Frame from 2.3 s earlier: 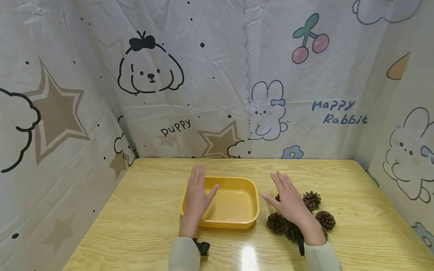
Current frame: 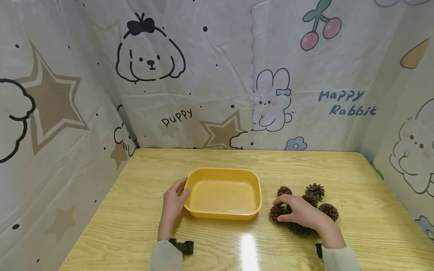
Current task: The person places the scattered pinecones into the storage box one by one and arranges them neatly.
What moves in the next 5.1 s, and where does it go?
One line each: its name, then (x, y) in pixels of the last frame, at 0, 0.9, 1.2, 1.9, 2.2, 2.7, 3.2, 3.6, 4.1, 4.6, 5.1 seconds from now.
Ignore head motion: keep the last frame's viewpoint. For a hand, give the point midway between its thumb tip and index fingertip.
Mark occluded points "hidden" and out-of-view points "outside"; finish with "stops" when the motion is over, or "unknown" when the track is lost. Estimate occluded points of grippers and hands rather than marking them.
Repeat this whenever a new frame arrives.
brown pinecone: (278, 215) (278, 213) (278, 210) (279, 201) (279, 198) (275, 196) (269, 192) (264, 191) (258, 190) (251, 190) (243, 190)
right hand: (272, 210) (271, 208) (271, 205) (274, 197) (275, 195) (272, 192) (267, 189) (262, 188) (255, 187) (249, 186) (241, 186)

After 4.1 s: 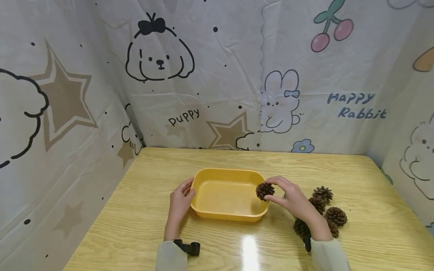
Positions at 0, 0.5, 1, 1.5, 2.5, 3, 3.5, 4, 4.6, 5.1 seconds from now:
brown pinecone: (265, 191) (258, 191) (250, 191) (244, 191) (235, 188) (231, 188) (227, 187) (221, 186) (217, 186) (213, 187)
right hand: (263, 188) (256, 188) (248, 188) (241, 187) (233, 185) (228, 185) (224, 185) (219, 183) (214, 183) (210, 184)

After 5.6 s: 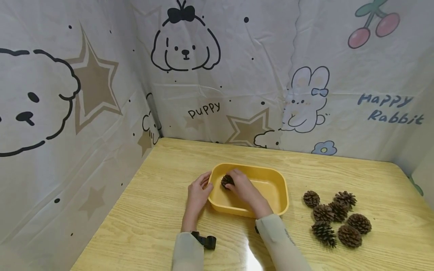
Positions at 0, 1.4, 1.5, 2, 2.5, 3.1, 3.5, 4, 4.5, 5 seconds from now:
right hand: (225, 179) (223, 178) (223, 178) (224, 177) (230, 177) (242, 178) (250, 180) (259, 182) (271, 185) (287, 188)

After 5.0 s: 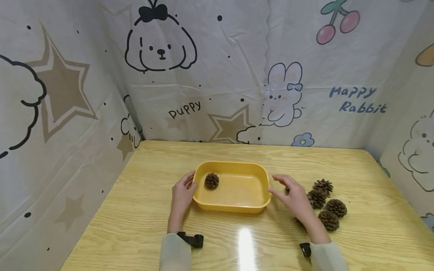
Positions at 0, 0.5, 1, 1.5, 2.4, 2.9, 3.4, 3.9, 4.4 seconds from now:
right hand: (269, 182) (282, 184) (294, 185) (298, 190) (300, 196) (300, 196) (301, 194) (303, 193) (304, 192)

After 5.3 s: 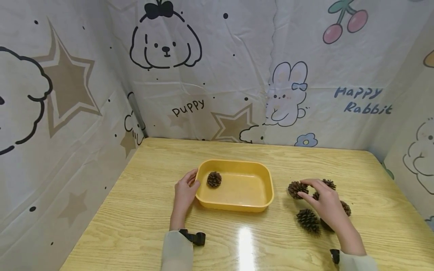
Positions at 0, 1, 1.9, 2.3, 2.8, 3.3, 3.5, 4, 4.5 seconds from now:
brown pinecone: (300, 190) (284, 184) (270, 180) (264, 179) (254, 178) (246, 177) (243, 177) (238, 177) (234, 177)
right hand: (297, 187) (284, 180) (268, 176) (263, 174) (252, 174) (244, 174) (241, 174) (236, 173) (231, 173)

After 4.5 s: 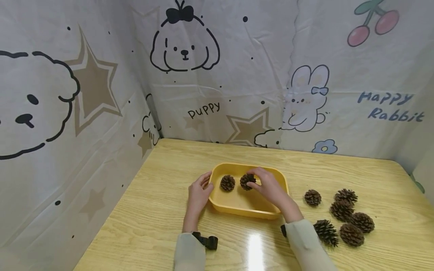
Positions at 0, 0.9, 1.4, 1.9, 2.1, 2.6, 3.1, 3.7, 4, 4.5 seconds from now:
right hand: (246, 178) (239, 179) (236, 179) (237, 179) (237, 179) (240, 178) (251, 178) (264, 181) (271, 185) (283, 189)

